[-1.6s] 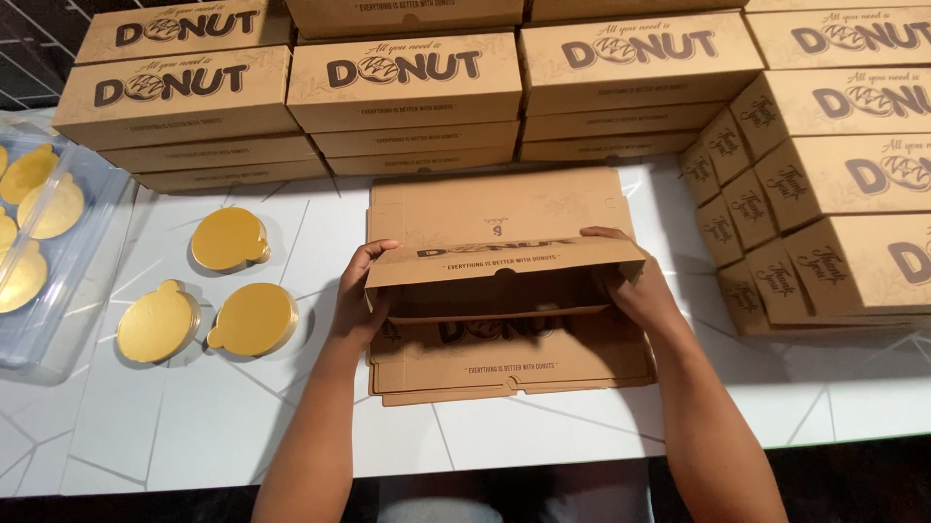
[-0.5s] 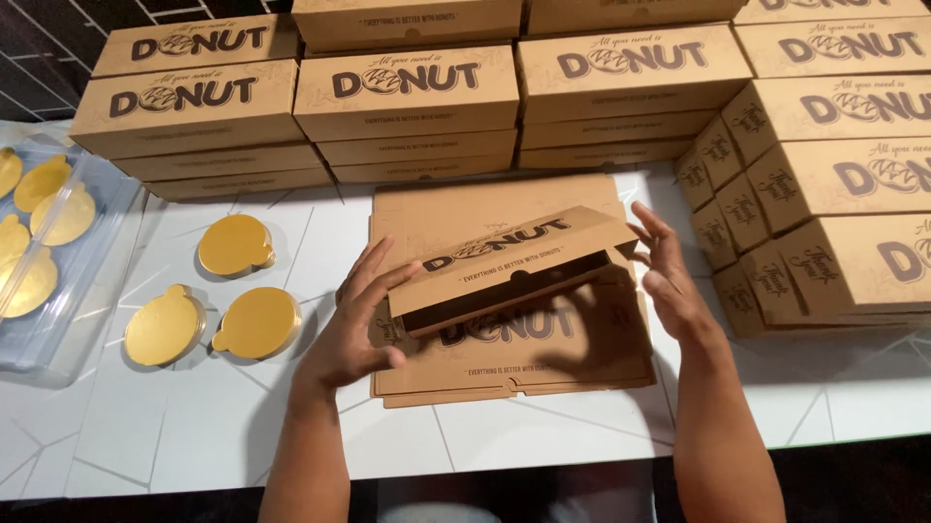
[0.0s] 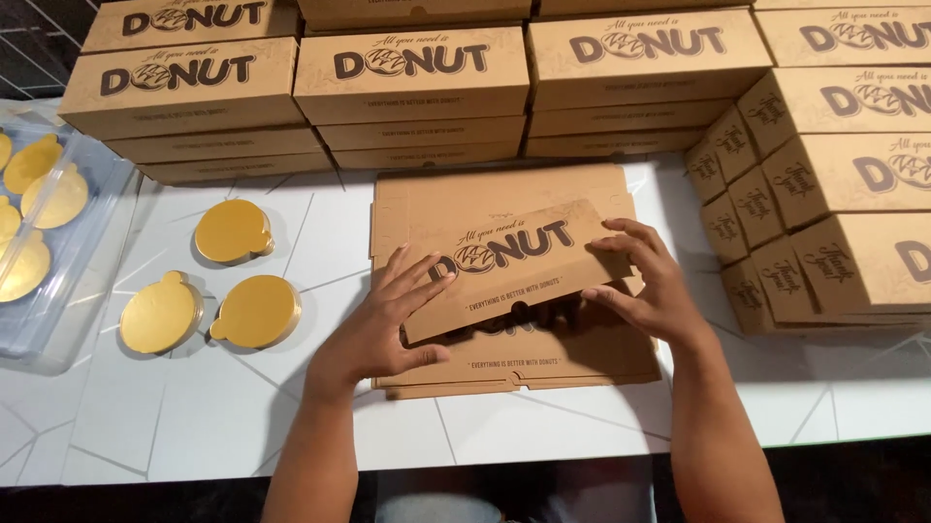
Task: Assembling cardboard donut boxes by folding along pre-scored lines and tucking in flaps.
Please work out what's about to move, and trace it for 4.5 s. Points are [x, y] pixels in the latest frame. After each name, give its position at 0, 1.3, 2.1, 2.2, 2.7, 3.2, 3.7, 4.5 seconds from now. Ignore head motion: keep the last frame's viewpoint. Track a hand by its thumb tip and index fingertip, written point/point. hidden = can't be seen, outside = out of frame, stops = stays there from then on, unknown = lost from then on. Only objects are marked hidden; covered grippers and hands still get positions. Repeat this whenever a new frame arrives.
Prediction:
brown cardboard donut box: [512, 269] [497, 258] [501, 261] [503, 261] [492, 263] [500, 266] [503, 280] [474, 285]
left hand: [459, 365]/[452, 281] [453, 304]/[456, 282] [450, 326]/[453, 271] [444, 316]/[449, 264] [433, 319]/[431, 245] [436, 339]/[422, 233] [390, 261]/[435, 234] [618, 281]/[577, 267]
right hand: [587, 292]/[596, 240] [518, 280]/[514, 264] [590, 276]/[581, 231] [591, 278]/[581, 232] [575, 291]/[573, 245] [599, 276]/[598, 226] [609, 255]/[628, 221] [599, 265]/[604, 259]

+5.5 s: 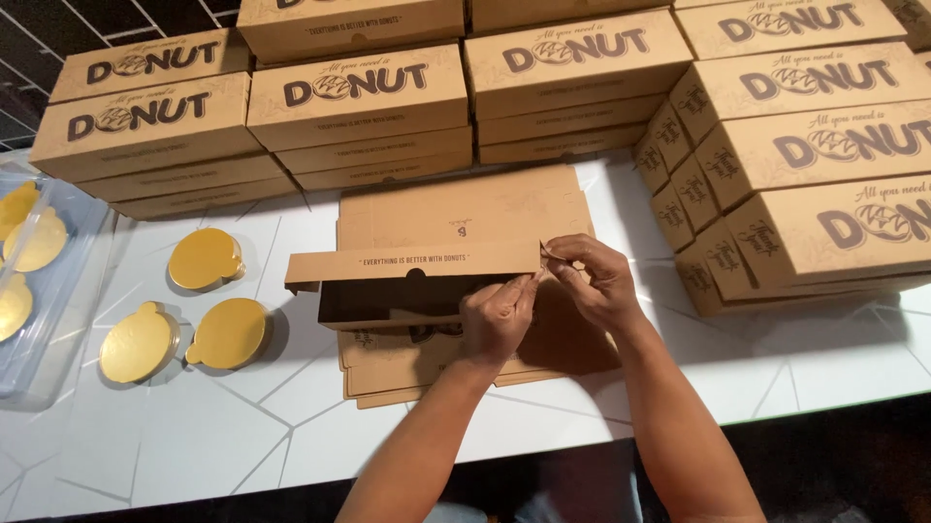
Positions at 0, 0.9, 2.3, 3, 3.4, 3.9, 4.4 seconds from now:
left hand: [535, 276]/[535, 273] [532, 284]/[537, 287] [528, 274]/[511, 317] [531, 283]/[528, 285] stops

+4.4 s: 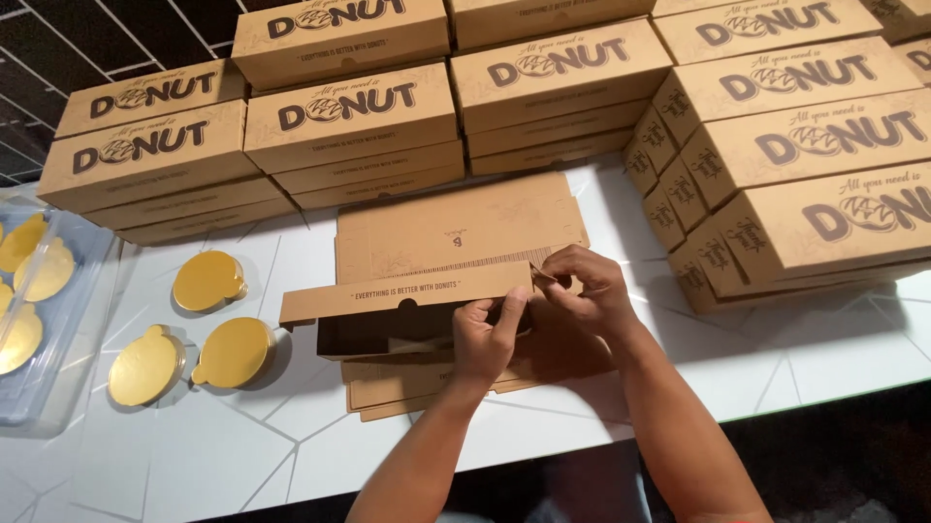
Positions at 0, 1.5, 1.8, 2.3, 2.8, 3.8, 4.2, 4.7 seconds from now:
brown cardboard donut box: [415, 308] [414, 264] [416, 248] [412, 252] [407, 258] [412, 252] [410, 256] [407, 261]
left hand: [521, 296]/[526, 294] [510, 289]/[511, 290] [507, 290]/[504, 288] [503, 289]/[501, 295] [511, 292]/[507, 292] [519, 286]/[518, 291] [517, 295]/[519, 299] [513, 287]/[515, 301]
right hand: [541, 280]/[543, 280] [529, 275]/[534, 275] [528, 278]/[531, 276] [524, 280]/[530, 278] [526, 282]/[529, 278] stops

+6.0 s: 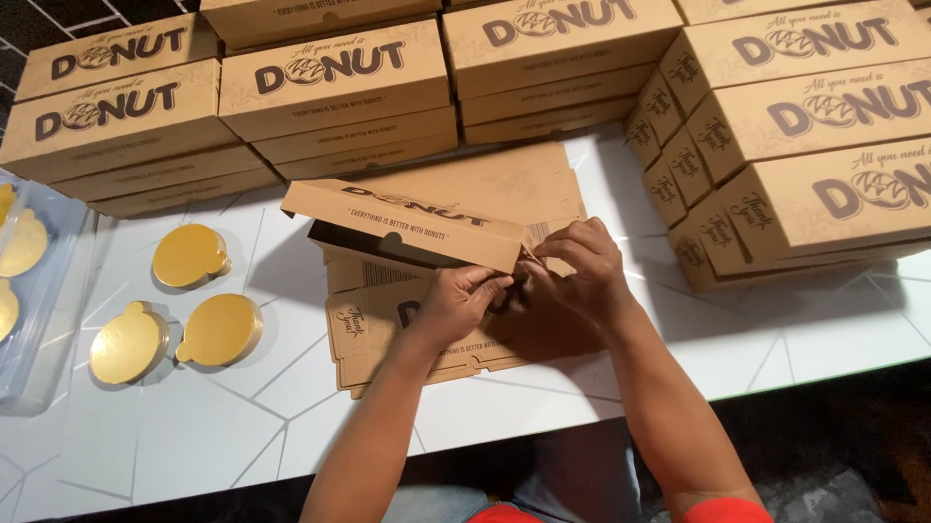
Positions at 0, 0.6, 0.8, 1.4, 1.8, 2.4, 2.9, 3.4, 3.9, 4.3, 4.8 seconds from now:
brown cardboard donut box: [404, 232] [401, 229] [399, 228] [401, 231] [400, 223] [394, 233] [398, 236] [396, 234] [404, 265] [444, 269] [455, 267]
left hand: [507, 279]/[505, 295] [507, 274]/[502, 276] [507, 271]/[501, 281] [515, 270]/[509, 280] [507, 275]/[498, 275] [498, 269]/[503, 275] [485, 255]/[481, 290] [473, 257]/[486, 268] [493, 262]/[491, 296] [506, 328]/[509, 325] [346, 320]/[328, 255]
right hand: [522, 257]/[533, 254] [514, 261]/[525, 255] [522, 262]/[524, 256] [521, 258]/[525, 256] [521, 260]/[522, 258] [518, 262]/[522, 255] [513, 270]/[517, 258] [513, 265]/[514, 259] [510, 259]/[528, 249] [567, 232]/[556, 204] [579, 238]/[578, 197]

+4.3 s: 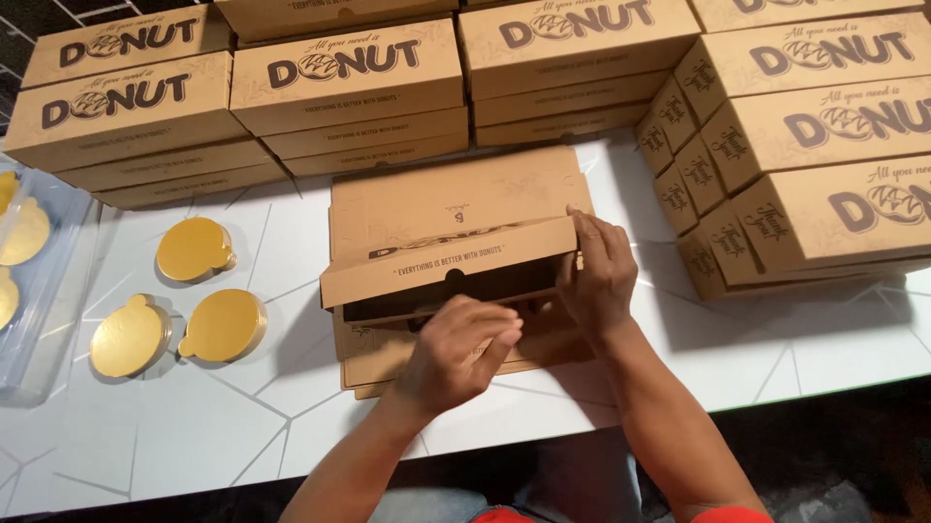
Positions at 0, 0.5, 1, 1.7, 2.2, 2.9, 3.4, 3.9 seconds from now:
brown cardboard donut box: [454, 270] [465, 268] [482, 253] [489, 246] [467, 239] [456, 213] [365, 230] [355, 234]
left hand: [518, 331]/[520, 328] [353, 319]/[338, 252] [365, 290]/[362, 229] [397, 300]/[375, 239] [440, 365]/[417, 301] [446, 329]/[420, 284] [476, 284]/[483, 254] [469, 238]/[478, 234]
right hand: [580, 235]/[570, 207] [591, 242]/[592, 201] [603, 229]/[612, 193] [618, 199]/[609, 154] [537, 199]/[546, 130] [469, 314]/[469, 322] [483, 289]/[475, 275] [474, 274]/[479, 261]

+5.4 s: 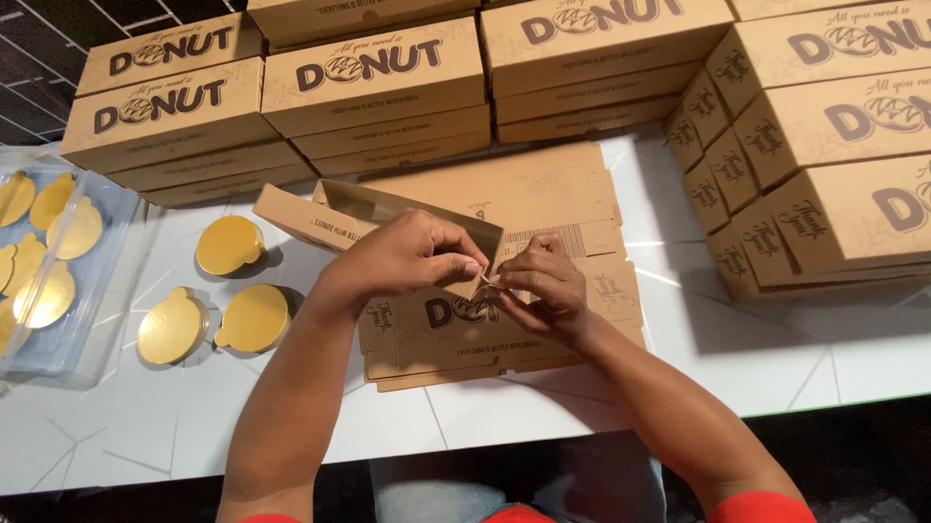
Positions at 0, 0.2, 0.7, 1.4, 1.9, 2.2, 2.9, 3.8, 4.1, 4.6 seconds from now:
brown cardboard donut box: [375, 232] [374, 236] [376, 234] [381, 234] [389, 224] [398, 218] [401, 215] [429, 234] [465, 268] [460, 255]
left hand: [481, 266]/[481, 271] [480, 263]/[478, 269] [481, 270]/[479, 273] [486, 271]/[481, 275] [485, 285]/[481, 287] [484, 279]/[484, 276] [482, 238]/[510, 218] [475, 328]/[458, 302] [372, 334]/[353, 329] [340, 270]/[361, 230]
right hand: [491, 286]/[494, 289] [491, 280]/[492, 283] [495, 286]/[493, 286] [494, 286]/[499, 295] [487, 297]/[479, 264] [488, 301]/[487, 287] [503, 277]/[510, 273] [506, 300]/[481, 306] [541, 233]/[584, 172] [575, 209]/[558, 178]

